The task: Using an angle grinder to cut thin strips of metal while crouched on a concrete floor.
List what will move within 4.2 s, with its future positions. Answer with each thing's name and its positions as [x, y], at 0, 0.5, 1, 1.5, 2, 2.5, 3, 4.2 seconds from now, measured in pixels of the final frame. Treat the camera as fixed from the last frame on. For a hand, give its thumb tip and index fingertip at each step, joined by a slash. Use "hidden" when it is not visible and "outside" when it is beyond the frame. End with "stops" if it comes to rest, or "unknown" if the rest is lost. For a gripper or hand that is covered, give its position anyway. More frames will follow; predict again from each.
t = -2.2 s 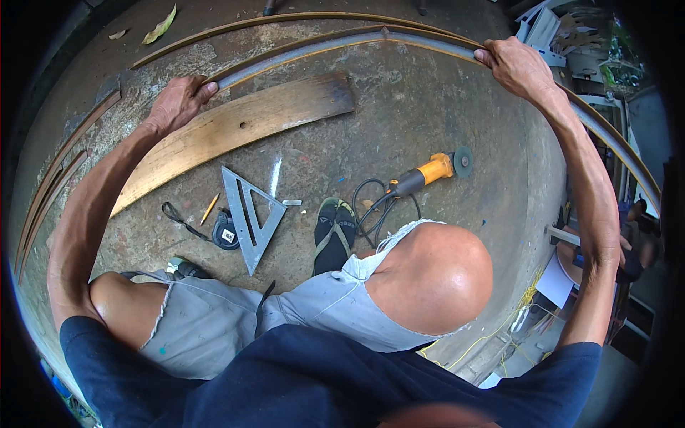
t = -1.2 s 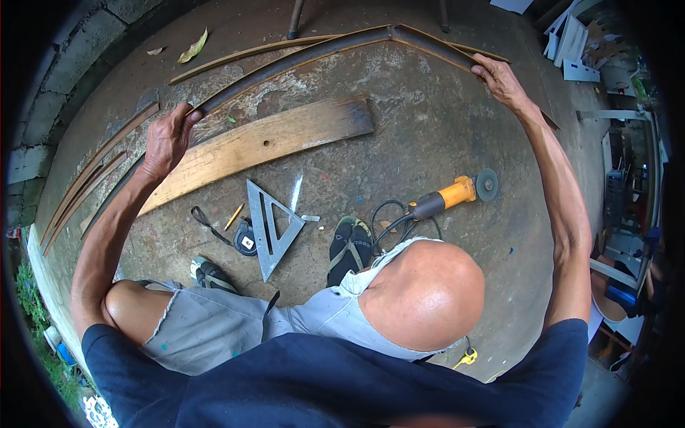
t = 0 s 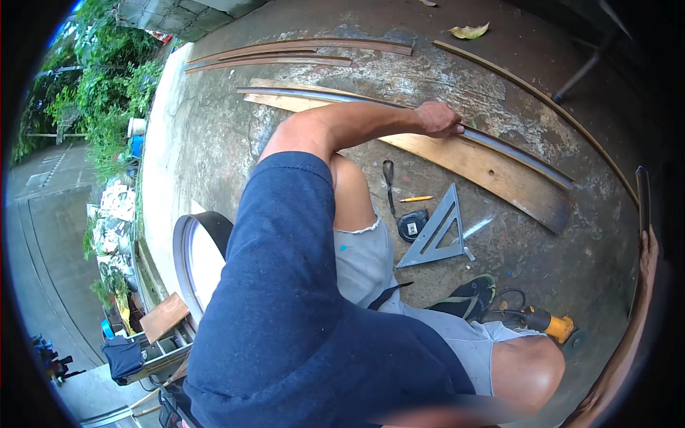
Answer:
yellow-edged steel angle bar: [412, 113] [420, 117] [442, 147] [421, 141] [391, 127] [379, 122] [436, 147] [488, 156]
grey steel angle bar: [645, 251] [618, 170] [565, 156] [573, 167] [493, 90] [480, 83] [464, 74] [453, 71]
left hand: [463, 132]/[451, 126] [466, 135]/[449, 128] [443, 151]/[440, 144] [452, 157]/[450, 148] [461, 179]/[462, 171] [432, 158]/[436, 149] [438, 177]/[452, 157] [488, 165]/[491, 159]
right hand: [645, 229]/[646, 220] [609, 148]/[610, 156] [552, 135]/[555, 133] [551, 136]/[552, 134] [441, 68]/[448, 67] [484, 78]/[489, 74] [561, 117]/[560, 115] [545, 311]/[539, 315]

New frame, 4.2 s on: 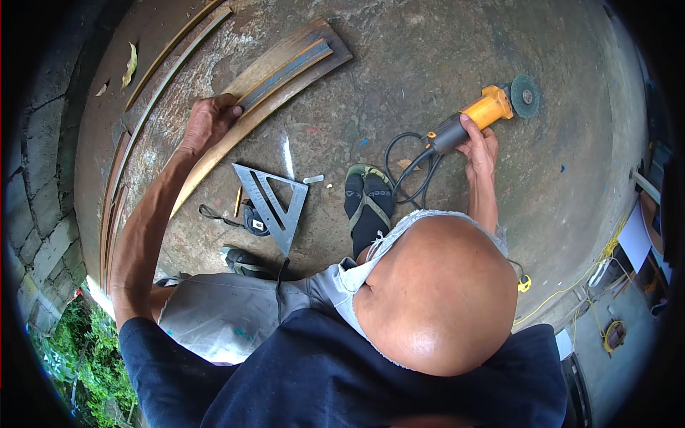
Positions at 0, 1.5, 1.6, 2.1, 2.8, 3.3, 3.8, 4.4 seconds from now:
yellow-edged steel angle bar: [214, 121] [224, 137] [224, 137] [215, 148] [220, 140] [223, 136] [226, 144] [227, 145]
yellow and black angle grinder: [478, 114] [497, 113] [499, 112] [497, 106] [493, 127] [481, 132] [448, 104] [444, 100]
left hand: [239, 112]/[238, 104] [458, 173]/[459, 139] [456, 172]/[458, 139] [297, 82]/[281, 57] [300, 84]/[282, 89] [296, 84]/[279, 81] [287, 87]/[280, 81] [289, 88]/[282, 82]
right hand: [464, 115]/[469, 121] [501, 102]/[484, 94] [501, 103]/[485, 94] [493, 109]/[482, 96] [487, 135]/[477, 120] [467, 144]/[470, 131] [433, 125]/[443, 103] [431, 126]/[444, 102]

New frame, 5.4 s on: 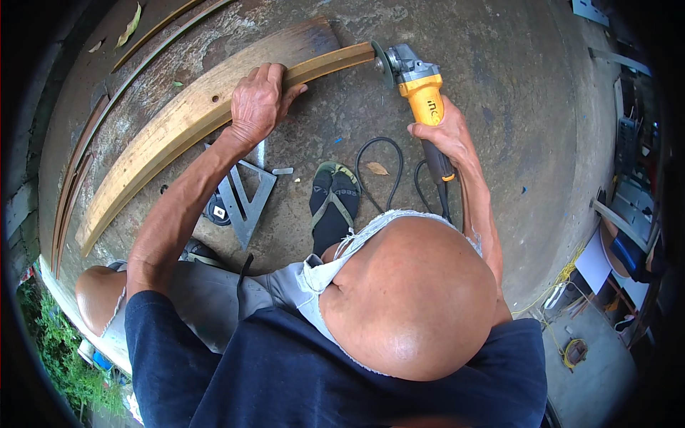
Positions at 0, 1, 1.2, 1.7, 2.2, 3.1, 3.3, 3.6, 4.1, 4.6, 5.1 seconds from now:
yellow-edged steel angle bar: [208, 124] [212, 124] [210, 126] [202, 117] [196, 116] [198, 124] [197, 124] [198, 124] [201, 122] [202, 115] [201, 113]
yellow and black angle grinder: [427, 108] [427, 109] [425, 108] [435, 113] [425, 113] [421, 116] [423, 115] [421, 116] [433, 116] [437, 118] [432, 116]
left hand: [303, 88]/[278, 74] [295, 91]/[279, 78] [291, 92]/[277, 78] [291, 76]/[272, 71] [296, 68]/[280, 72] [298, 72]/[282, 75] [298, 72]/[281, 75] [299, 74]/[282, 76] [308, 69]/[284, 92] [273, 74]/[272, 62] [270, 73]/[280, 52]

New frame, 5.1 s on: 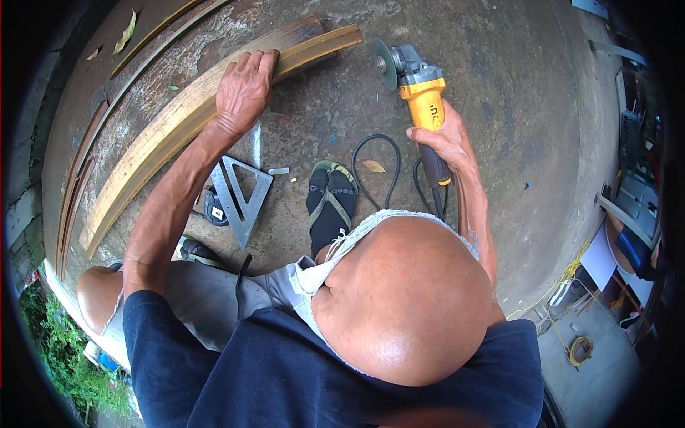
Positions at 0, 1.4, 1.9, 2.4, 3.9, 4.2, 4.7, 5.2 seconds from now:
yellow-edged steel angle bar: [197, 116] [174, 111] [174, 111] [174, 111] [167, 125] [166, 127] [176, 125] [169, 131]
yellow and black angle grinder: [427, 111] [459, 105] [467, 88] [475, 104] [406, 122] stops
long rusty yellow metal strip: [188, 6] [188, 6] [188, 6] [188, 6] [188, 6] [188, 6] outside outside
left hand: [263, 74]/[273, 52] [308, 82]/[305, 65] [395, 160]/[423, 141] [274, 105]/[270, 106] [152, 146]/[154, 121] [162, 149]/[160, 122] [167, 148]/[164, 118] [162, 141]/[163, 129]
right hand: [412, 132]/[422, 111] [449, 104]/[448, 100] [473, 70]/[463, 69] [489, 97]/[468, 83] [367, 49]/[377, 46] outside outside outside

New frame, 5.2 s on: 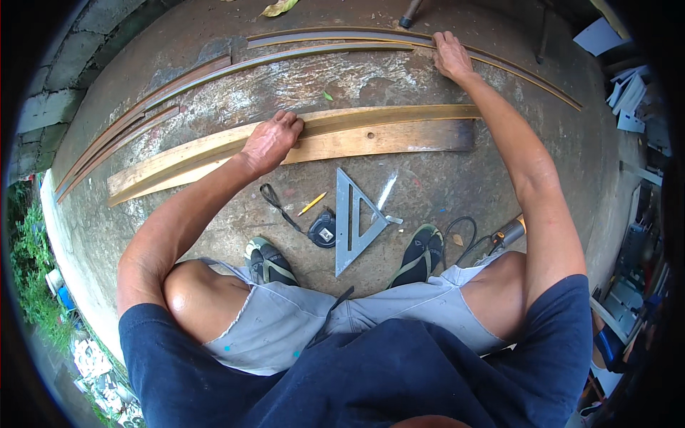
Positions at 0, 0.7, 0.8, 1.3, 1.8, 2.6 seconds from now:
yellow-edged steel angle bar: [289, 128] [278, 134] [278, 131] [282, 122] [297, 111] [318, 113]
left hand: [290, 138]/[296, 127] [298, 136]/[304, 125] [301, 135]/[307, 124] [303, 133]/[300, 113] [302, 137]/[288, 118] [242, 105]/[270, 123]
right hand: [437, 52]/[435, 40] [389, 111]/[396, 92] [389, 129]/[386, 104] [390, 110]/[382, 97] [380, 96]/[377, 82] [357, 106]/[358, 106]

